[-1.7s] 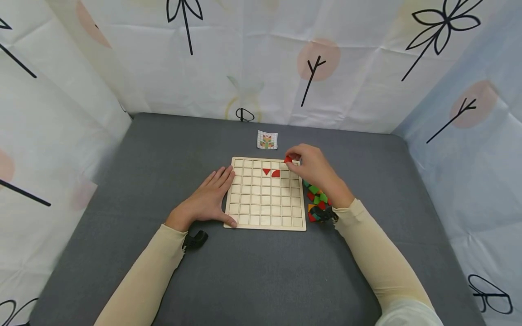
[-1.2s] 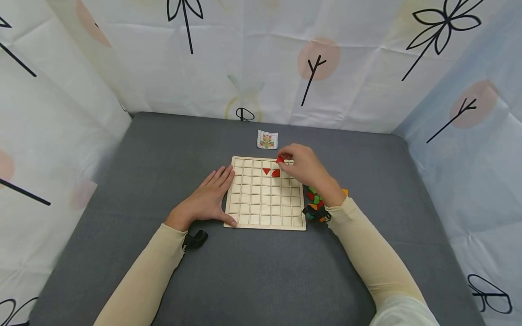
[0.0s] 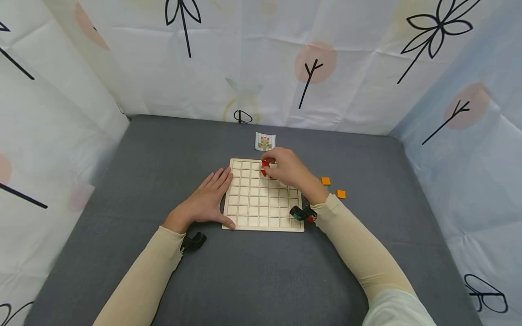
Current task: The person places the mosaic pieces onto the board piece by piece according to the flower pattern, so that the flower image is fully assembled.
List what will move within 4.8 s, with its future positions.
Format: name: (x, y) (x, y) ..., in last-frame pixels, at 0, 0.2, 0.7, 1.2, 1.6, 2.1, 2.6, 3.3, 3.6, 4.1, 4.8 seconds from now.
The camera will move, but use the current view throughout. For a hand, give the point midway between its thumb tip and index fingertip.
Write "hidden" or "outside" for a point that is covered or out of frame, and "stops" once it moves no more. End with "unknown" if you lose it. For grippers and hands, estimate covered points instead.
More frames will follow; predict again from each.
red quarter-circle mosaic tile: (265, 164) (263, 166) (257, 169) (255, 172) stops
right hand: (261, 166) (259, 167) (254, 170) (252, 172) (252, 172) (253, 169) (262, 169) (292, 162) (304, 162) (314, 163) (327, 168)

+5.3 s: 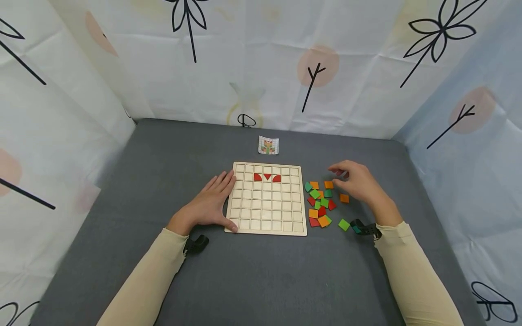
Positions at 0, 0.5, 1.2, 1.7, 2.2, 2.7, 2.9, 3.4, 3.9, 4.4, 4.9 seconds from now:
orange square mosaic tile: (329, 185) (329, 185) (329, 185) (329, 183) (327, 183) (329, 180) (328, 177) (323, 174) (316, 172) (308, 171) (298, 172)
right hand: (331, 176) (331, 182) (329, 185) (329, 184) (329, 184) (330, 182) (329, 180) (323, 176) (317, 175) (308, 175) (299, 174)

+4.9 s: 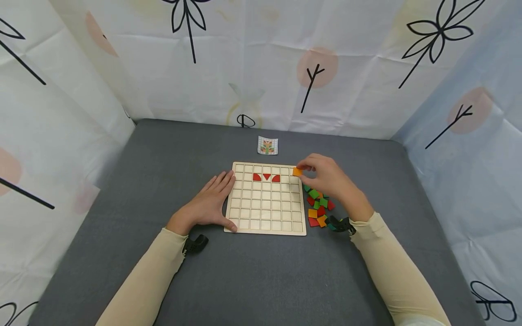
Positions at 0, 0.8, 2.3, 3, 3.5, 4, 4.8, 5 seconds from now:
orange square mosaic tile: (298, 172) (286, 174) (273, 175) (269, 177) (268, 177) (264, 178) (260, 181) (258, 183)
right hand: (298, 174) (286, 176) (272, 177) (269, 179) (268, 178) (264, 180) (259, 183) (258, 184)

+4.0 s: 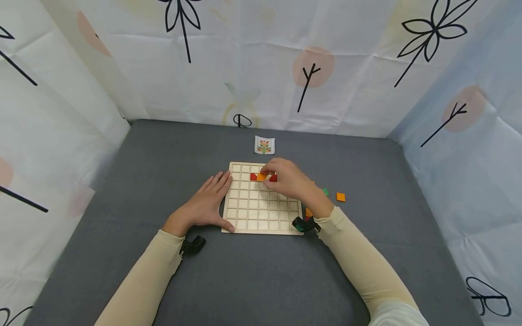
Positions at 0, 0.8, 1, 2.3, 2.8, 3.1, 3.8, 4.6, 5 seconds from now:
orange square mosaic tile: (261, 177) (257, 181) (255, 183) stops
right hand: (261, 179) (256, 183) (255, 184) (254, 186) (255, 185) (258, 183) (278, 176) (294, 172) (301, 171)

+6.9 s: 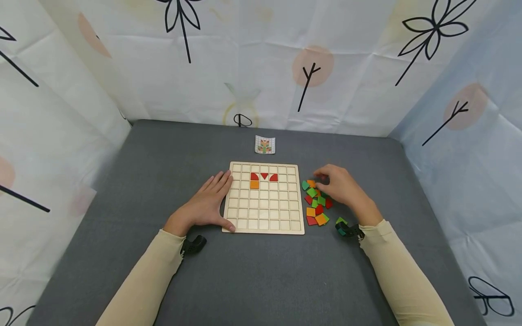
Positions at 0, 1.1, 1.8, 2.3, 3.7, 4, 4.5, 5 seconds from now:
orange square mosaic tile: (312, 184) (312, 184) (312, 182) (313, 182) (309, 176) (305, 175) (298, 174) (293, 175)
right hand: (313, 181) (311, 184) (313, 185) (313, 184) (310, 179) (305, 178) (298, 177) (294, 177)

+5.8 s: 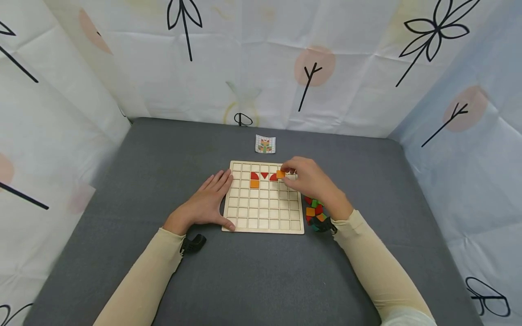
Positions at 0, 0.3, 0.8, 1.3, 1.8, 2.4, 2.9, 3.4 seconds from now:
orange square mosaic tile: (281, 175) (277, 177) (273, 178) (268, 181) (266, 184) stops
right hand: (281, 177) (278, 178) (273, 179) (268, 183) (265, 185) (264, 185) (268, 184) (272, 183)

